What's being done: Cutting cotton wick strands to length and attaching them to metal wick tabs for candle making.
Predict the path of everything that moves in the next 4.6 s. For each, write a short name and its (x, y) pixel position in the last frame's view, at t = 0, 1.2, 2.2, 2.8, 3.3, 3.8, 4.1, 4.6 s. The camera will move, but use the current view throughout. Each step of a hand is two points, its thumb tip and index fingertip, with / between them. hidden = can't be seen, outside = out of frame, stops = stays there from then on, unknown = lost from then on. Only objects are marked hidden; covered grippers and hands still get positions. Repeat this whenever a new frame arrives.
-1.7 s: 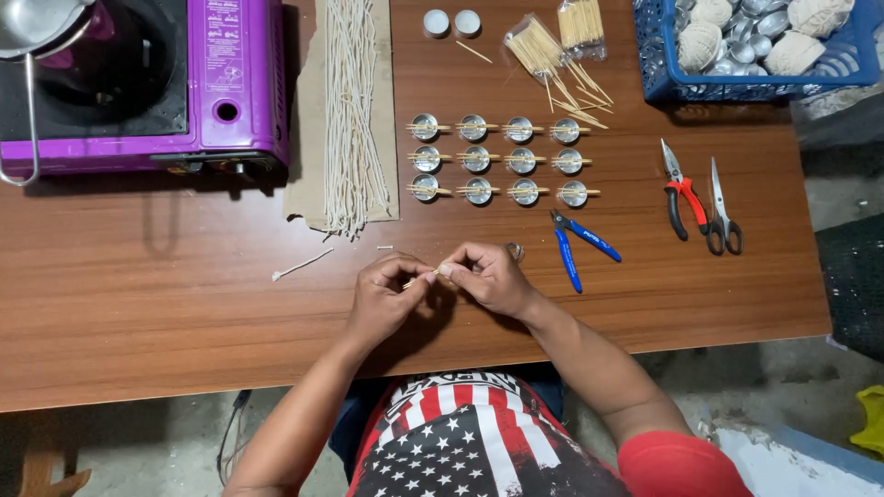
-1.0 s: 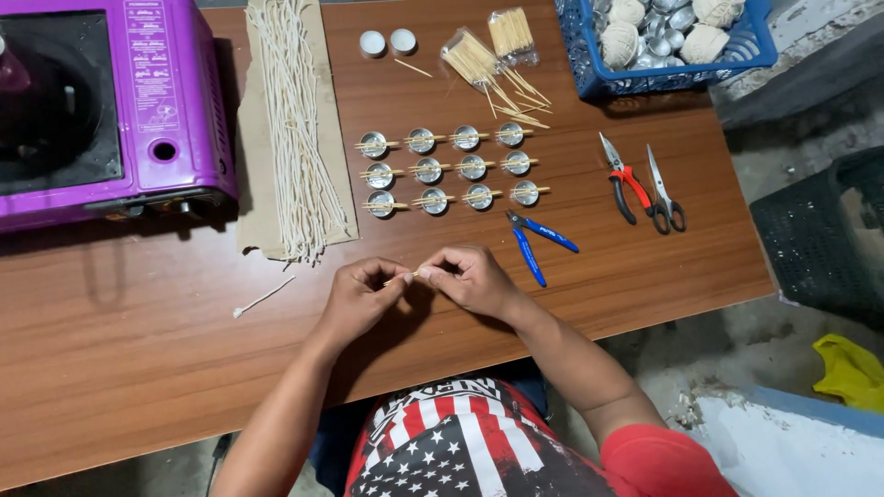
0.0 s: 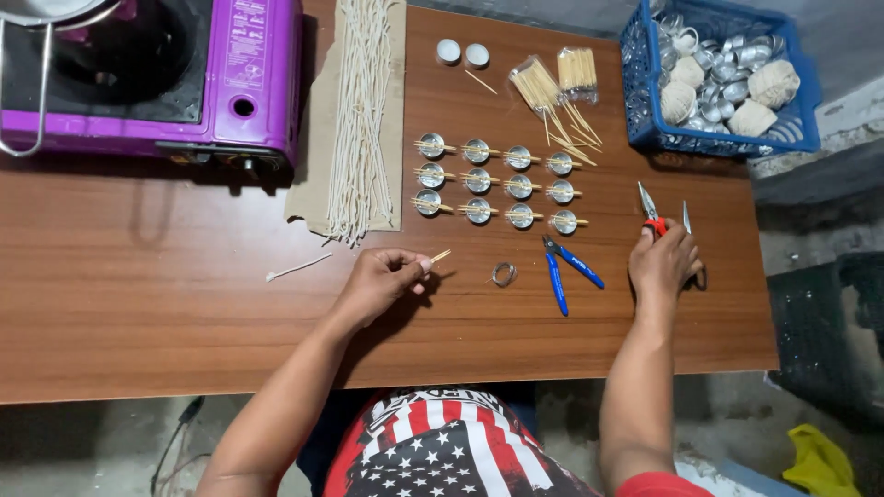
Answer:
red and black needle-nose pliers: (655, 224) (468, 273) (471, 298) stops
right hand: (644, 233)/(669, 223) (485, 286)/(478, 268) (475, 326)/(489, 324) (474, 320)/(491, 322) (479, 320)/(494, 321) (473, 331)/(491, 325) (480, 324)/(495, 324) (470, 331)/(487, 328)

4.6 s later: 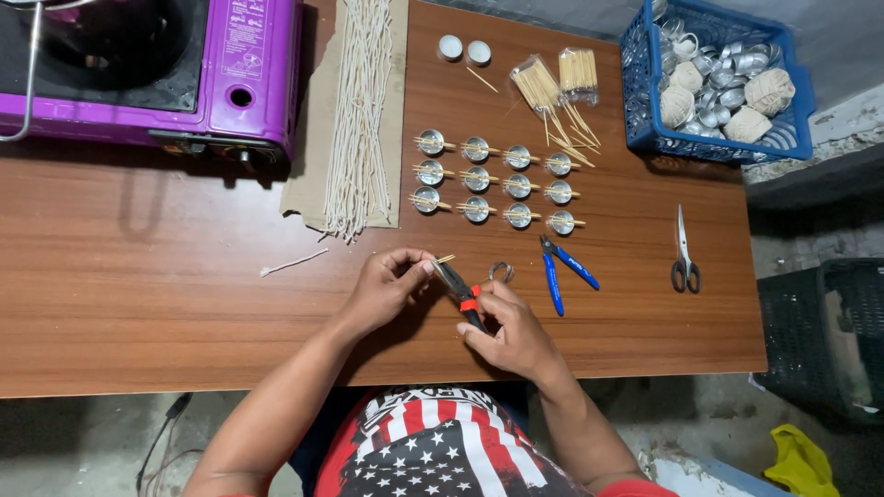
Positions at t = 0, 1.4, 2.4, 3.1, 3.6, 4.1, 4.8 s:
toothpick pair wick holder: (437, 262) (438, 262) (440, 305) (444, 300) (444, 277) (443, 275) (458, 253)
red and black needle-nose pliers: (468, 297) (471, 299) (483, 316) (488, 310) (491, 292) (486, 295) (490, 285)
left hand: (433, 264)/(435, 263) (435, 264)/(437, 263) (439, 310)/(438, 313) (444, 305)/(441, 309) (446, 280)/(439, 283) (443, 278)/(439, 281) (459, 260)/(459, 259)
right hand: (465, 329)/(483, 327) (469, 330)/(486, 326) (483, 342)/(500, 334) (484, 337)/(500, 328) (484, 319)/(499, 309) (481, 326)/(494, 312) (482, 318)/(498, 308)

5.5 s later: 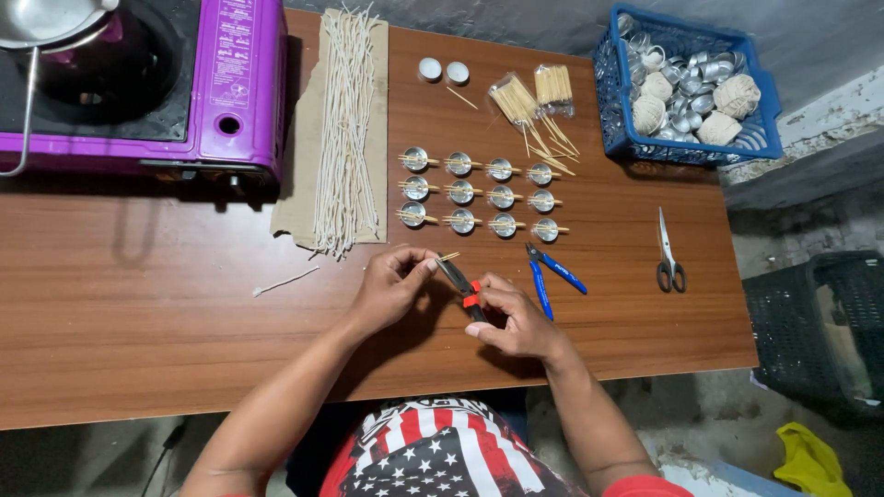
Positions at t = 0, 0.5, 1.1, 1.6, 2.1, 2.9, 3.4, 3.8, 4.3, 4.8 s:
toothpick pair wick holder: (441, 260) (440, 260) (435, 256) (435, 256) (433, 261) (444, 274) (445, 282) stops
red and black needle-nose pliers: (470, 293) (472, 294) (484, 287) (627, 236) (630, 239) stops
left hand: (441, 268)/(444, 267) (440, 267)/(444, 266) (432, 262)/(436, 259) (433, 266)/(436, 262) (438, 271)/(442, 265) (441, 280)/(442, 277) (446, 287)/(443, 285) (445, 288)/(444, 285) (440, 288)/(441, 287) (432, 285)/(431, 285)
right hand: (468, 329)/(485, 320) (468, 323)/(490, 320) (481, 321)/(496, 313) (609, 245)/(626, 251) (610, 249)/(629, 254) (491, 278)/(486, 266) (457, 288)/(454, 284) (455, 287)/(450, 282) (452, 283)/(445, 277) (457, 286)/(451, 287)

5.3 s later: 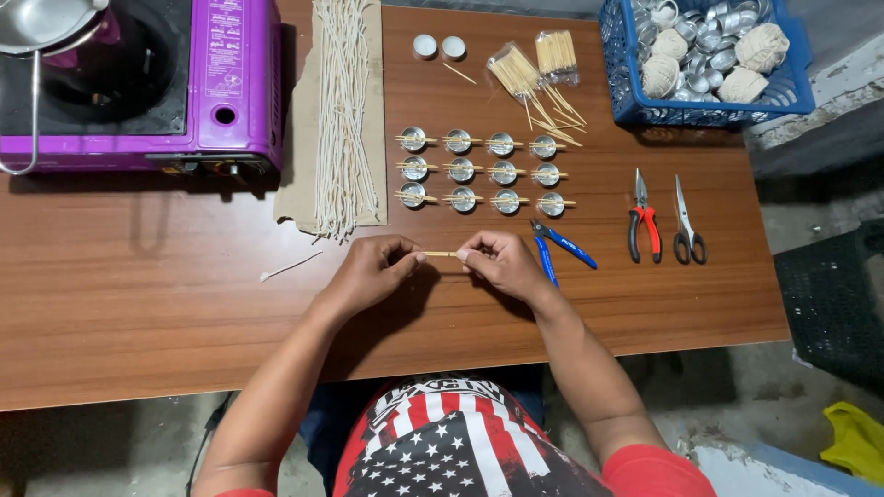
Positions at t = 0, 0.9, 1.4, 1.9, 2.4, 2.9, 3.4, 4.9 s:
toothpick pair wick holder: (439, 254) (451, 248) (454, 242) (431, 224) (425, 246) (423, 247) (424, 251) (425, 263)
short cut cotton wick: hidden (374, 250) (373, 249) (392, 219) (409, 240) (407, 241) (407, 245) (413, 263)
left hand: (418, 256)/(422, 254) (366, 256)/(366, 250) (373, 251)/(364, 251) (387, 224)/(386, 214) (402, 245)/(404, 234) (405, 246)/(401, 234) (408, 252)/(401, 237) (414, 270)/(407, 249)
right hand: (463, 257)/(456, 255) (457, 250)/(454, 246) (460, 242)/(457, 240) (437, 225)/(435, 221) (433, 246)/(432, 250) (435, 249)/(434, 250) (435, 253)/(433, 254) (435, 262)/(434, 265)

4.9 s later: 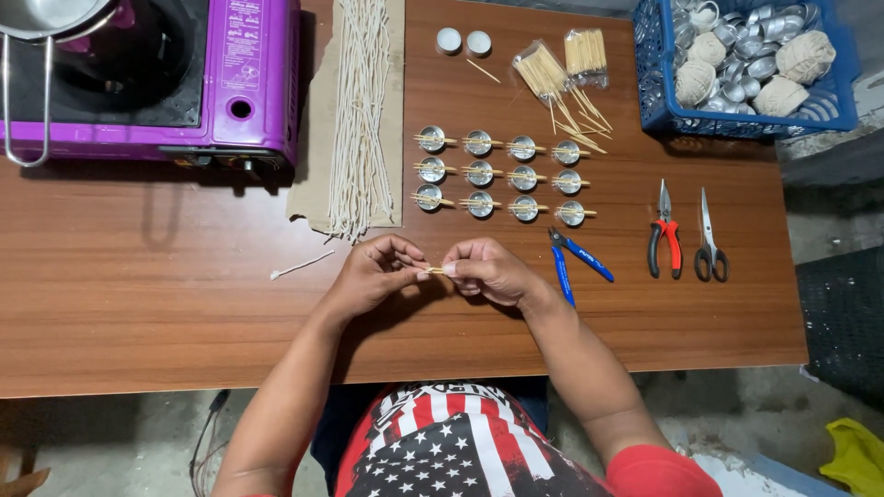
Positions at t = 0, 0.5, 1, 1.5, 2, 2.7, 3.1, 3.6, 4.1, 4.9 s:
toothpick pair wick holder: (438, 271) (434, 280) (437, 264) (439, 259) stops
short cut cotton wick: (425, 271) (423, 280) (429, 266) (431, 259) (425, 252) (425, 256) stops
left hand: (425, 277)/(420, 255) (427, 288)/(423, 267) (429, 274)/(431, 258) (427, 259)/(429, 254) (417, 254)/(421, 252) (420, 260)/(420, 256) stops
right hand: (447, 271)/(447, 273) (443, 277)/(441, 279) (447, 266)/(444, 267) (450, 261)/(446, 257) (445, 251)/(446, 249) (445, 255)/(446, 253) (444, 257)/(443, 255) (442, 259)/(440, 257) (440, 259)/(440, 257) (448, 256)/(445, 255)

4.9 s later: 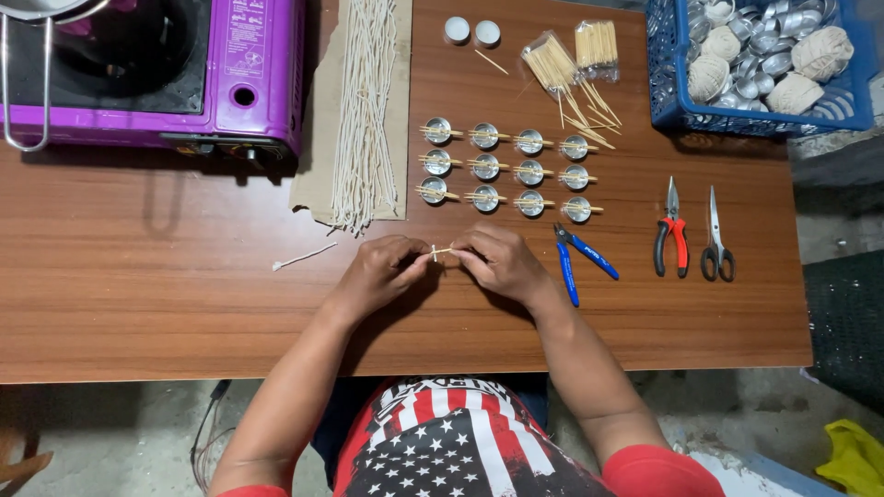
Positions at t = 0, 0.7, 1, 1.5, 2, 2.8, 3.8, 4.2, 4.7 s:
toothpick pair wick holder: (441, 251) (439, 252) (441, 250) (441, 248) (436, 247) (431, 243) (438, 231) stops
short cut cotton wick: (434, 253) (434, 254) (436, 253) (437, 251) (434, 248) (429, 245) (436, 232) stops
left hand: (430, 258)/(430, 253) (430, 260)/(429, 254) (427, 256)/(426, 252) (428, 255)/(429, 247) (421, 253)/(424, 244) (417, 249)/(419, 243) (423, 239)/(423, 233) stops
right hand: (454, 250)/(450, 250) (452, 252)/(451, 251) (456, 251)/(454, 250) (455, 250)/(455, 247) (453, 246)/(451, 243) (471, 239)/(471, 232) (744, 81)/(754, 94) (729, 90)/(738, 96) (739, 71)/(767, 96)

